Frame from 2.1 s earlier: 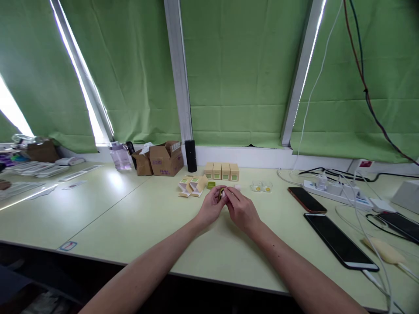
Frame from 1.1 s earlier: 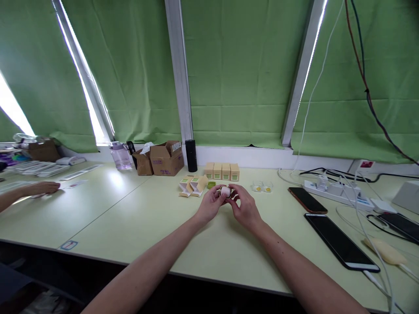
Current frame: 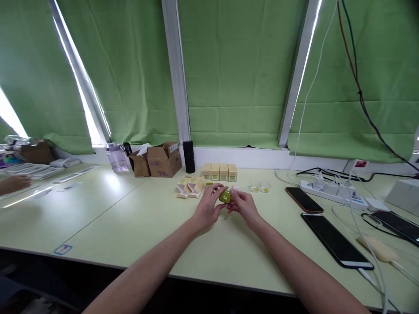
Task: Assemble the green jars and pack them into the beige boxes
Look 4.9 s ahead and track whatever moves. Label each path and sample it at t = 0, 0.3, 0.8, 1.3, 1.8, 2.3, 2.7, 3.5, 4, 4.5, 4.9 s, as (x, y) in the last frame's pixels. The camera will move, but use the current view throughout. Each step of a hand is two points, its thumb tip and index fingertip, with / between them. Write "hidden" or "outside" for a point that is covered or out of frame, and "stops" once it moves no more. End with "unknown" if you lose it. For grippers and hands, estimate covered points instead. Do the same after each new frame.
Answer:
green jar lid with white inner cup: (225, 197) (225, 197) (221, 192) (216, 188) (217, 188) (216, 188) (216, 186) (215, 186) (217, 189) (219, 190) (221, 191)
clear square jar base: (254, 188) (254, 188) (254, 188) (254, 187) (250, 190) (246, 188) (240, 189) (228, 199) (224, 200) stops
left hand: (223, 203)/(228, 189) (223, 202)/(227, 190) (224, 196)/(222, 192) (216, 187)/(219, 192) (216, 187)/(219, 192) (215, 187)/(218, 191) (213, 185)/(217, 189) (213, 186)/(216, 188) (215, 187)/(217, 190) (218, 189)/(219, 194) (221, 192)/(221, 195)
right hand: (230, 189)/(227, 198) (229, 188)/(228, 201) (232, 189)/(229, 199) (259, 192)/(257, 183) (255, 194)/(252, 194) (246, 191)/(249, 186) (247, 185)/(236, 182) (228, 206)/(228, 190) (225, 202)/(226, 193) stops

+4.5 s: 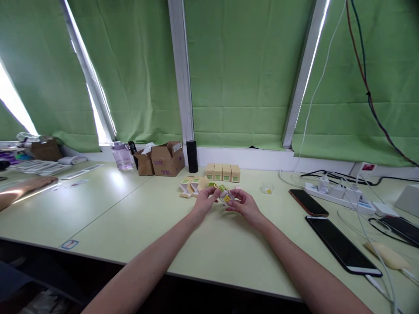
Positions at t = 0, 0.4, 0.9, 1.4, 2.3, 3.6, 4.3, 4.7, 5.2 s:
green jar lid with white inner cup: (222, 190) (224, 191) (224, 192) (225, 195) (226, 196) (228, 191) (233, 189) (229, 193) (228, 196)
clear square jar base: (227, 199) (227, 199) (227, 199) (226, 202) (226, 202) (229, 196) (235, 194) (232, 197) (229, 200)
left hand: (222, 190)/(223, 194) (224, 192)/(224, 195) (226, 195)/(225, 195) (227, 197)/(227, 195) (224, 194)/(222, 189) (226, 197)/(224, 188) (222, 193)/(222, 190) (226, 198)/(223, 189) (228, 204)/(227, 191)
right hand: (228, 202)/(230, 195) (228, 202)/(229, 195) (227, 204)/(229, 195) (225, 207)/(227, 193) (226, 204)/(230, 190) (233, 195)/(231, 187) (240, 191)/(235, 188) (234, 197)/(236, 185) (229, 205)/(233, 185)

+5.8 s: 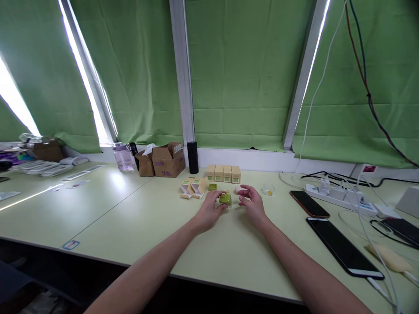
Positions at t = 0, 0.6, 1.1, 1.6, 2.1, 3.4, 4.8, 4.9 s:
clear square jar base: (225, 203) (226, 211) stops
small beige carton: (200, 187) (200, 187) (200, 187) (201, 185) (199, 181) (242, 181) (218, 179) (219, 179)
left hand: (225, 206)/(226, 195) (227, 211)/(227, 200) (210, 195)/(209, 190) (205, 195)/(205, 194) (206, 192)/(208, 188) (222, 197)/(221, 186) (218, 194)/(215, 183) (217, 192)/(213, 180)

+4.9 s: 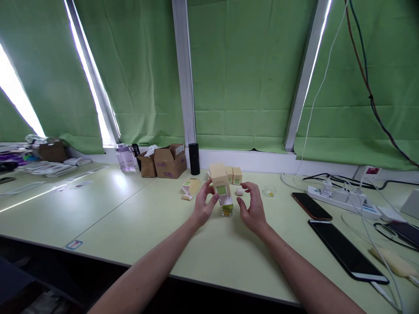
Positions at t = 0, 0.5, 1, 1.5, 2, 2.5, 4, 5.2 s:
small beige carton: (220, 181) (224, 184) (229, 189) (228, 190) (227, 190) (227, 190) (230, 189) (225, 189)
left hand: (218, 194)/(214, 181) (220, 191)/(214, 186) (220, 194)/(217, 183) (225, 199)/(225, 189) (225, 196)/(225, 189) (225, 197)/(225, 190) (230, 206)/(228, 188) unknown
right hand: (240, 198)/(240, 185) (237, 200)/(232, 187) (238, 197)/(233, 186) (236, 199)/(231, 187) (234, 199)/(231, 187) (233, 197)/(231, 188) (235, 195)/(234, 185) (231, 202)/(229, 190)

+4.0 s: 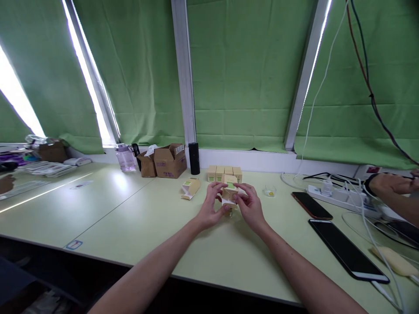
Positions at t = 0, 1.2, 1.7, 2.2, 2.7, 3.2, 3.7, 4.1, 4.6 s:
right hand: (235, 194)/(234, 185) (231, 202)/(229, 189) (230, 201)/(229, 189) (230, 201)/(229, 189) (231, 199)/(230, 188) (231, 199)/(229, 189) (232, 199)/(230, 188) stops

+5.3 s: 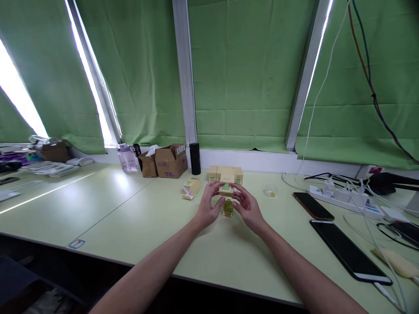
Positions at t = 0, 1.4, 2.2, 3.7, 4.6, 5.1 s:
green jar lid with white inner cup: (228, 206) (231, 204) (238, 202) (245, 187) (234, 194) (229, 201)
clear square jar base: (228, 213) (231, 211) (237, 208) (244, 192) (233, 199) (229, 206)
small beige carton: (227, 185) (217, 194) (222, 203) (228, 207) (229, 211) (229, 212)
left hand: (225, 197)/(225, 185) (217, 199)/(212, 190) (217, 195)/(218, 195) (219, 205)/(224, 191) stops
right hand: (231, 201)/(231, 185) (233, 211)/(232, 199) (240, 208)/(239, 198) (244, 192)/(245, 185) (236, 199)/(233, 189) (235, 207)/(231, 200)

